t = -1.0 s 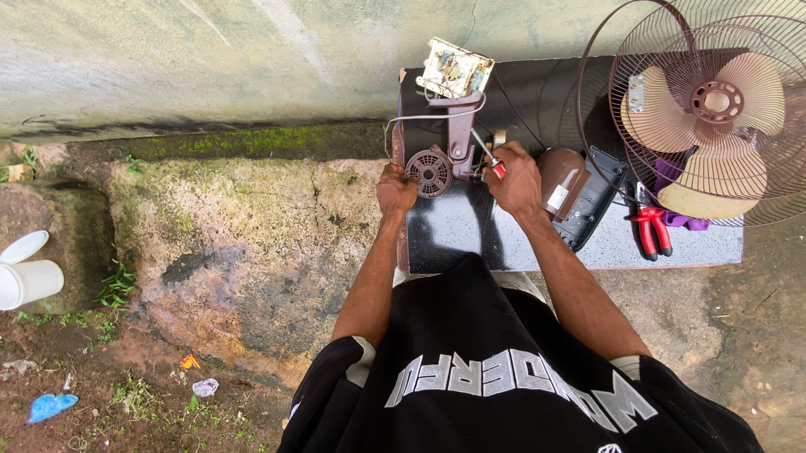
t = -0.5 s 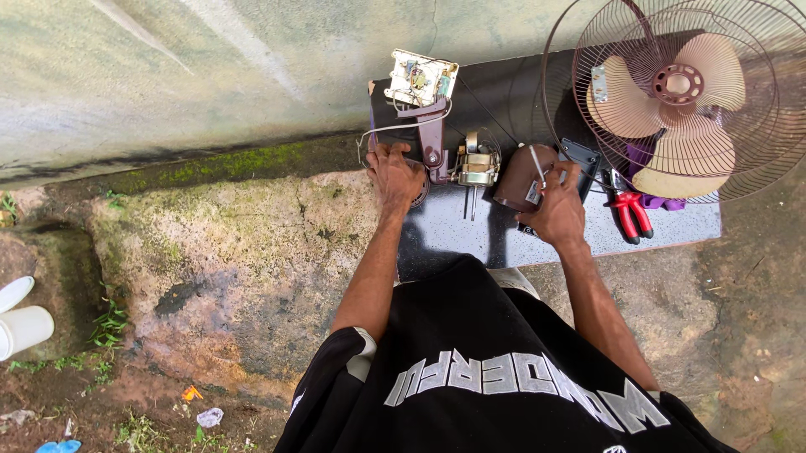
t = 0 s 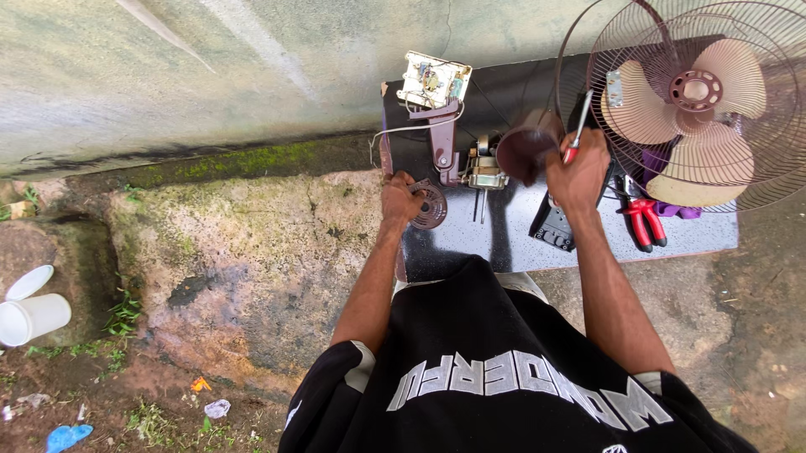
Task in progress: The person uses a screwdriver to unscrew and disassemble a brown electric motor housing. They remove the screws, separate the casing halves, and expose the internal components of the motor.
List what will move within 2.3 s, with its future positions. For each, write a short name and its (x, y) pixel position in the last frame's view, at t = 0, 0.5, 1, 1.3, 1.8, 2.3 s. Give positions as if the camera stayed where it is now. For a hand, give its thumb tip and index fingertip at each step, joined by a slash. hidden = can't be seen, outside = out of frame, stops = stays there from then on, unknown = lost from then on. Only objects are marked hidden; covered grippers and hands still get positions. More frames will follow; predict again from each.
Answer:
red-handled screwdriver: (574, 142) (527, 89) (513, 96) (532, 119) (540, 200) (506, 182)
brown motor housing: (530, 147) (509, 69) (527, 47) (602, 49) (602, 49) (582, 89)
black plastic panel: (558, 216) (558, 216) (558, 216) (558, 216) (572, 188) (533, 169)
left hand: (422, 195)/(412, 184) (418, 176)/(409, 165) (410, 175)/(409, 160) (412, 156)/(405, 148) (497, 177)/(488, 161) (477, 141)/(487, 99)
right hand: (559, 156)/(567, 150) (509, 93)/(516, 96) (492, 101)/(503, 104) (513, 128)/(515, 128) (530, 212)/(544, 200) (500, 197)/(508, 185)

